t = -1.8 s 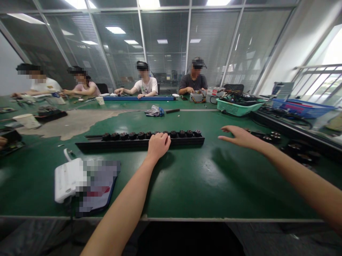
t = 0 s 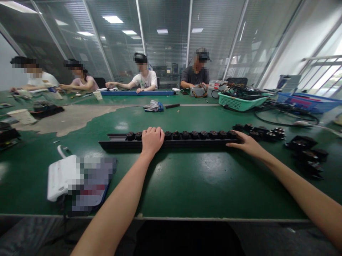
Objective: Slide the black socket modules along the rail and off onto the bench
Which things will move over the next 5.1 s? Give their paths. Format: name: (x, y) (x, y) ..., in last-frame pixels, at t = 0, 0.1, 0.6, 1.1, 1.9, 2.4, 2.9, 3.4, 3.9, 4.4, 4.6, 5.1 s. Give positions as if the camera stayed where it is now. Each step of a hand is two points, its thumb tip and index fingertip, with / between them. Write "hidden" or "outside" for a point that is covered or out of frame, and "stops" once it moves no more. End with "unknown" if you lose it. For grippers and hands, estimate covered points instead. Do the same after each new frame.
black socket module: (232, 134) (232, 135) (234, 136) (232, 137) (233, 136) (235, 137) (237, 135) (240, 136) (248, 137) (263, 138) (267, 140) (267, 141)
right hand: (228, 144)/(229, 131) (228, 143)/(228, 131) (229, 137)/(230, 134) (228, 136)/(227, 135) (227, 137)/(230, 135) (228, 137)/(233, 136) (230, 137)/(234, 136) (233, 136)/(236, 136) (240, 138)/(245, 137) (256, 139)/(264, 138) (262, 140)/(269, 136) (229, 133)/(229, 133)

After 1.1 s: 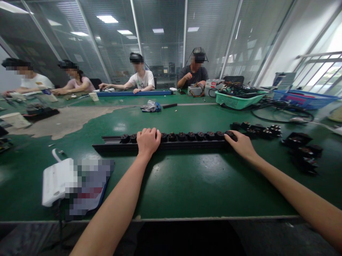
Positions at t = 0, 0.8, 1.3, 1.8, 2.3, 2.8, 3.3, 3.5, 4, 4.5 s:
black socket module: (230, 135) (231, 135) (232, 135) (234, 134) (237, 134) (245, 135) (260, 135) (264, 137) stops
right hand: (225, 135)/(225, 133) (224, 135)/(227, 134) (225, 135)/(230, 134) (228, 135)/(232, 134) (230, 135)/(234, 134) (237, 136)/(243, 135) (254, 137)/(261, 136) (259, 137)/(266, 133) (226, 131)/(226, 132) (216, 136)/(217, 134)

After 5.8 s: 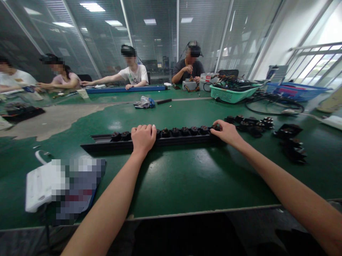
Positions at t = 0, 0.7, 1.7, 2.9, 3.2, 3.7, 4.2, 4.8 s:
black socket module: (217, 128) (222, 127) (230, 126) (236, 127) stops
right hand: (212, 130)/(213, 128) (217, 130)/(218, 127) (224, 129)/(226, 127) (235, 128)/(236, 123) (225, 121)/(222, 121) (202, 132)/(206, 130) (200, 132)/(202, 129) (200, 129)/(202, 129)

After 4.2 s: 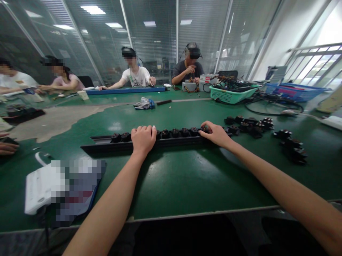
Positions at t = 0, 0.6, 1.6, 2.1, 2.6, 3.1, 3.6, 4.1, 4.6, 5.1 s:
black socket module: (205, 130) (204, 129) (205, 129) (207, 129) (211, 129) (211, 129) (213, 128) (215, 128) (219, 128) (223, 127)
right hand: (200, 132)/(202, 130) (200, 130)/(201, 130) (201, 130)/(203, 131) (202, 130)/(203, 131) (205, 130)/(207, 130) (206, 130)/(208, 130) (209, 130)/(210, 129) (211, 129)/(213, 129) (214, 129)/(216, 128) (218, 129)/(220, 128)

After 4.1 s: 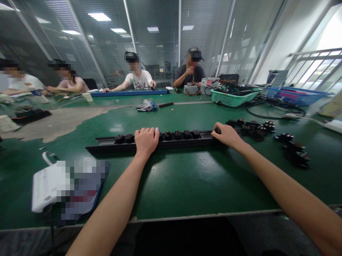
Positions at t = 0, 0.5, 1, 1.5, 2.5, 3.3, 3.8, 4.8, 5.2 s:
black socket module: (217, 131) (221, 130) (225, 130) (230, 129) (241, 128) (245, 130) stops
right hand: (213, 132)/(214, 132) (216, 132)/(218, 131) (220, 131)/(222, 130) (225, 131)/(226, 130) (235, 129)/(241, 128) (194, 136)/(197, 133) (193, 135)/(197, 134) stops

